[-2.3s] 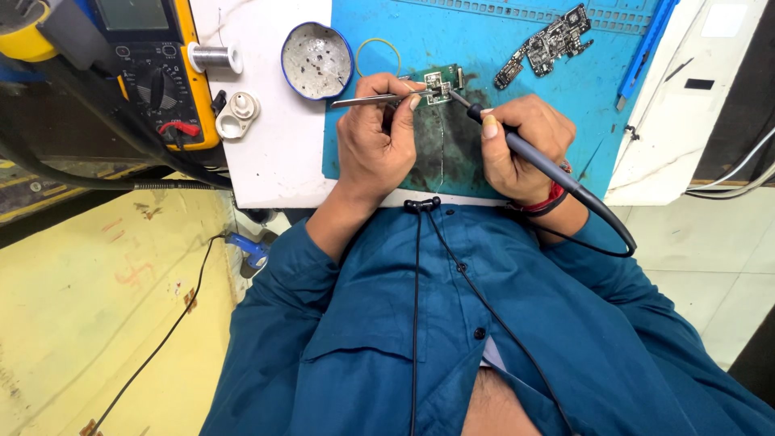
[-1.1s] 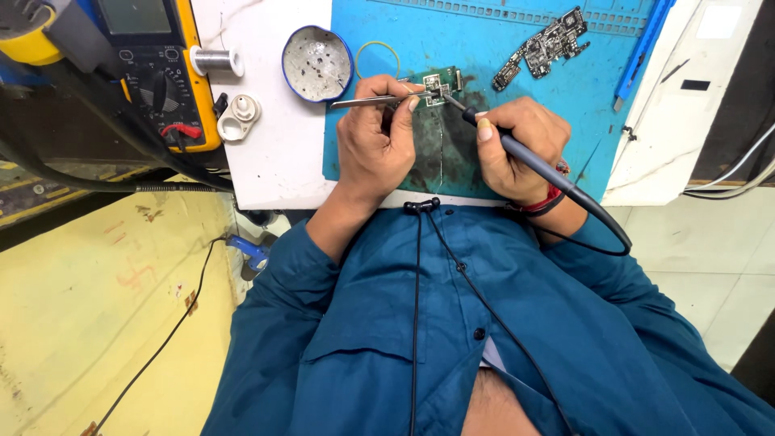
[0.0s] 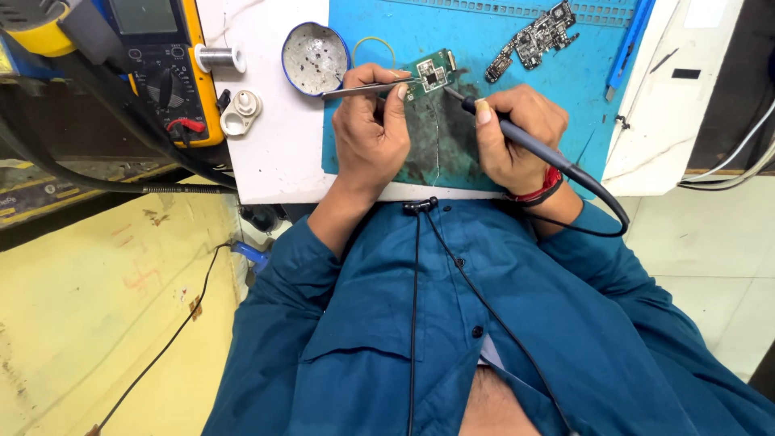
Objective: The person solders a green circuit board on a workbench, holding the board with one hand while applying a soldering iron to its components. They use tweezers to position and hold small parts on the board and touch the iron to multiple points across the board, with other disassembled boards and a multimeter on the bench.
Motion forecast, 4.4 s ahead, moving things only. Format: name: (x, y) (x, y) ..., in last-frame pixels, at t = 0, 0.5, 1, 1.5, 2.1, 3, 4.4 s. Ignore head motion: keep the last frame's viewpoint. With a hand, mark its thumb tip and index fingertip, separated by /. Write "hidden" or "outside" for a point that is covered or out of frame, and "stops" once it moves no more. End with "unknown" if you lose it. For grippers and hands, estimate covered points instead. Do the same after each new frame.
green circuit board: (420, 79) (417, 71) (422, 87) (428, 91) stops
metal tweezers: (368, 88) (360, 85) (359, 85) (370, 92) (383, 97) stops
left hand: (401, 85)/(388, 75) (388, 79)/(379, 67) (391, 81)/(377, 71) (405, 86)/(395, 75) (410, 87)/(405, 82) stops
right hand: (480, 102)/(487, 111) (482, 95)/(486, 99) (479, 92)/(483, 94) (481, 97)/(486, 93) (479, 96)/(485, 97) stops

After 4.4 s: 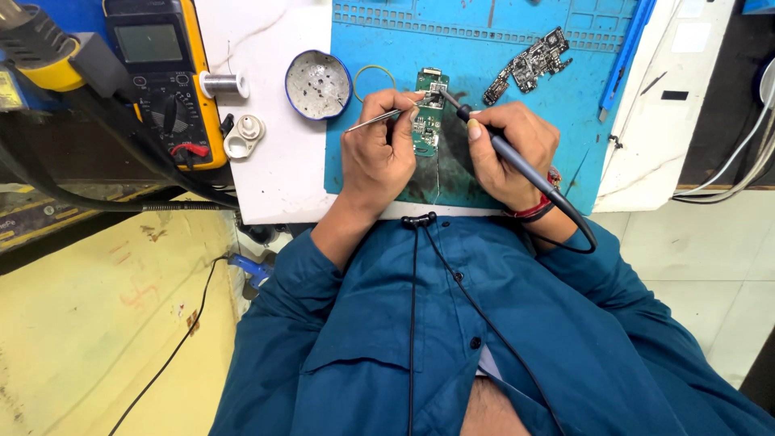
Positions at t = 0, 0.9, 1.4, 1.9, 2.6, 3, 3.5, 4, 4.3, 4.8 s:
soldering iron: (500, 147) (510, 129) (509, 148) stops
right hand: (472, 120)/(478, 119) (481, 111)/(493, 101) (477, 122)/(487, 126) (475, 123)/(484, 129) (476, 117)/(484, 123) (478, 114)/(485, 121) (479, 116)/(486, 124) (475, 119)/(483, 125) stops

